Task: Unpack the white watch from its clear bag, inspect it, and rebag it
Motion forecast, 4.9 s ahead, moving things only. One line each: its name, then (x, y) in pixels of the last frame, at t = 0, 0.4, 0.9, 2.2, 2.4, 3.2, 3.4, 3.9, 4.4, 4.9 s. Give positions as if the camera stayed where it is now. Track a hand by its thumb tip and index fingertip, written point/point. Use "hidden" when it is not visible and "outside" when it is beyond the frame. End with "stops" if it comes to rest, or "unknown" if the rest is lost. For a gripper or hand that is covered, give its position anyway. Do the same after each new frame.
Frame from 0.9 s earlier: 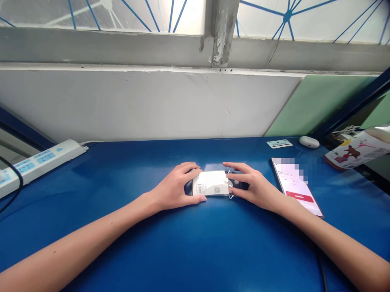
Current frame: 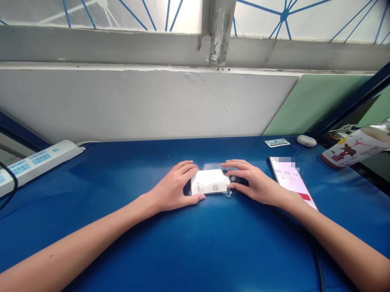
white wristwatch: (225, 178) (229, 178) (229, 178) (231, 177) (232, 177) (224, 170) (224, 172) (235, 174) (209, 154) (207, 159)
left hand: (203, 199)/(203, 173) (203, 198)/(203, 173) (203, 198)/(203, 173) (202, 196)/(202, 172) (200, 195)/(201, 171) (199, 195)/(199, 173) (200, 196)/(198, 164) (203, 187)/(208, 175) (211, 178)/(217, 190) (214, 179)/(224, 190)
right hand: (230, 184)/(223, 180) (236, 183)/(230, 180) (231, 187)/(224, 173) (235, 183)/(226, 176) (239, 181)/(233, 176) (237, 172)/(229, 166) (235, 175)/(228, 168) (233, 178)/(227, 173) (206, 139)/(198, 152) (196, 150)/(183, 154)

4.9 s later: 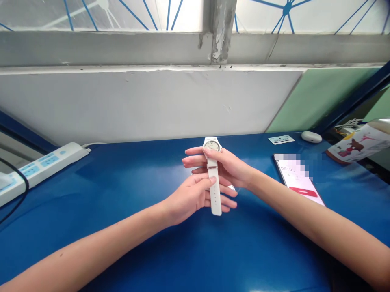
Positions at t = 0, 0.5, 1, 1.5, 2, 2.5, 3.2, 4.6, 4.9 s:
left hand: (220, 177)/(231, 188) (220, 174)/(228, 185) (217, 174)/(231, 188) (216, 172)/(227, 181) (215, 170)/(224, 172) (222, 176)/(228, 183) (227, 182)/(234, 184) (213, 177)/(221, 161) (219, 177)/(226, 173)
right hand: (202, 149)/(188, 153) (207, 140)/(190, 149) (209, 140)/(190, 148) (213, 138)/(192, 145) (209, 137)/(207, 149) (203, 149)/(192, 149) (205, 150)/(192, 146) (210, 139)/(204, 140) (206, 147)/(199, 149)

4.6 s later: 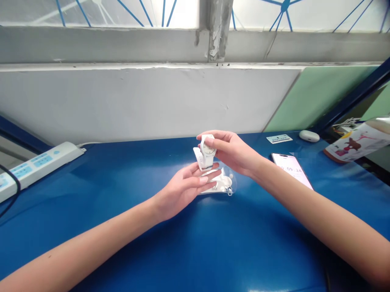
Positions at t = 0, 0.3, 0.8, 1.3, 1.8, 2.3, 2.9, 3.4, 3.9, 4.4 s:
white wristwatch: (207, 152) (206, 158) (209, 159) (208, 155) (213, 169) (235, 169) (231, 172) (226, 174) (228, 174) hidden
left hand: (209, 177)/(217, 160) (214, 177)/(222, 173) (218, 175)/(224, 180) (210, 167)/(215, 169) (202, 176)/(210, 165) (210, 192)/(211, 172) (206, 188)/(210, 170) stops
right hand: (205, 138)/(200, 139) (202, 146)/(195, 148) (213, 129)/(191, 146) (216, 126)/(191, 141) (228, 172)/(215, 168) (248, 170)/(239, 166) (247, 175)/(238, 174) (239, 180)/(228, 178) (241, 180)/(232, 175) (231, 204)/(222, 182)

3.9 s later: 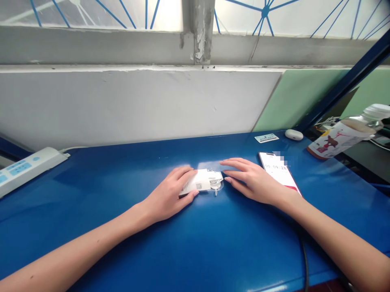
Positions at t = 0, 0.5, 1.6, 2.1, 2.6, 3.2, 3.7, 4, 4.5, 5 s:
clear plastic bag with white card: (200, 181) (199, 182) (200, 182) (200, 183) (200, 182) (200, 182) (204, 184) (201, 183) (201, 183) (210, 175)
right hand: (228, 181)/(220, 176) (218, 205)/(210, 183) (218, 197)/(206, 178) (217, 193)/(205, 180) (216, 193)/(205, 180) (211, 203)/(204, 178) (209, 204)/(200, 184) (208, 187)/(204, 186) (216, 175)/(206, 174) (224, 164)/(219, 164)

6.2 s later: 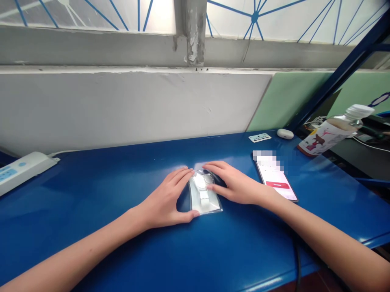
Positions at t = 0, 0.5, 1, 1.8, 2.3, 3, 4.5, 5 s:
white wristwatch: (202, 187) (200, 183) (200, 183) (200, 184) (200, 183) (201, 181) stops
clear plastic bag with white card: (204, 192) (202, 187) (201, 186) (201, 187) (200, 187) (200, 185) (198, 180) (198, 181)
left hand: (195, 213)/(197, 173) (194, 207)/(195, 171) (194, 206)/(195, 171) (193, 198)/(194, 172) (195, 206)/(190, 168) (189, 197)/(191, 168) (192, 193)/(187, 169) (192, 195)/(188, 169)
right hand: (210, 188)/(201, 168) (215, 214)/(203, 166) (215, 212)/(203, 167) (214, 211)/(204, 166) (215, 211)/(205, 165) (212, 184)/(209, 168) (214, 193)/(206, 165) (214, 194)/(207, 165)

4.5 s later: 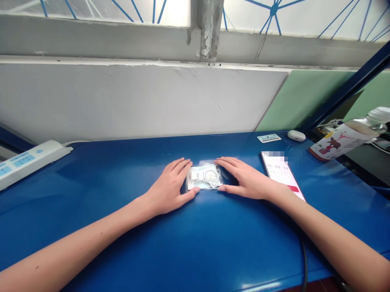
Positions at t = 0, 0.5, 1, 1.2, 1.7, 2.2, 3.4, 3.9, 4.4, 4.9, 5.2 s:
left hand: (198, 189)/(194, 165) (198, 190)/(195, 165) (199, 193)/(194, 165) (198, 191)/(194, 165) (196, 187)/(195, 168) (194, 188)/(193, 154) (196, 190)/(193, 166) (196, 190)/(193, 166) unknown
right hand: (220, 190)/(213, 162) (221, 191)/(214, 162) (219, 190)/(214, 163) (220, 190)/(215, 162) (222, 181)/(213, 173) (225, 169)/(219, 166) (223, 192)/(216, 162) (222, 192)/(216, 163) (222, 191)/(216, 163) (219, 184)/(214, 164) (217, 180)/(212, 166)

